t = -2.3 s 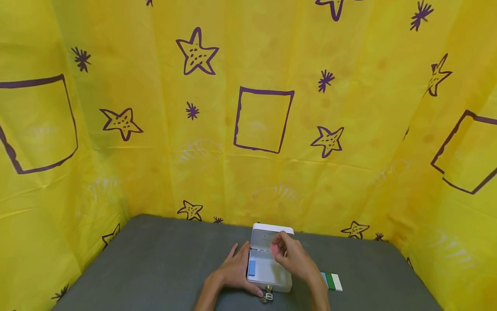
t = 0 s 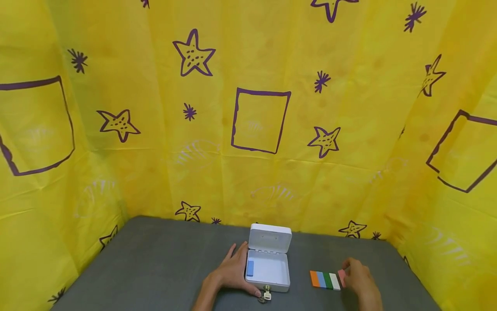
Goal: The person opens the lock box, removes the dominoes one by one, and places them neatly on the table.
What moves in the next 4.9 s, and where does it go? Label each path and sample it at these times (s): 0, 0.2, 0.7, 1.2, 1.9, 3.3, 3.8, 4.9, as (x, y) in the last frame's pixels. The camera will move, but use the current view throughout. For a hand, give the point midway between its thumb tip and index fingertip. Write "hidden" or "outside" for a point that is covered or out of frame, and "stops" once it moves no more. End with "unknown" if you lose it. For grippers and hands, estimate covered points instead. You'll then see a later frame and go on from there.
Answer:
pink domino: (332, 275) (340, 279) stops
blue domino: (250, 268) (250, 268) (250, 268) (250, 268) (250, 268) (251, 266) (252, 265) (264, 245)

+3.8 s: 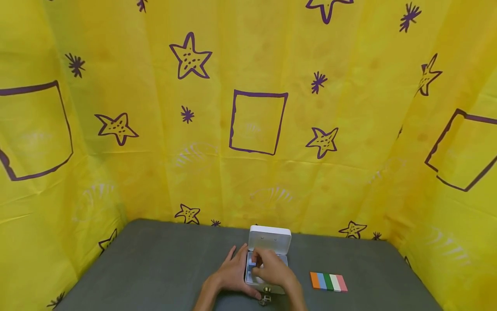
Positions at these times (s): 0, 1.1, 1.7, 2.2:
blue domino: (252, 267) (263, 247) (266, 246) hidden
right hand: (250, 270) (259, 245) (262, 241) unknown

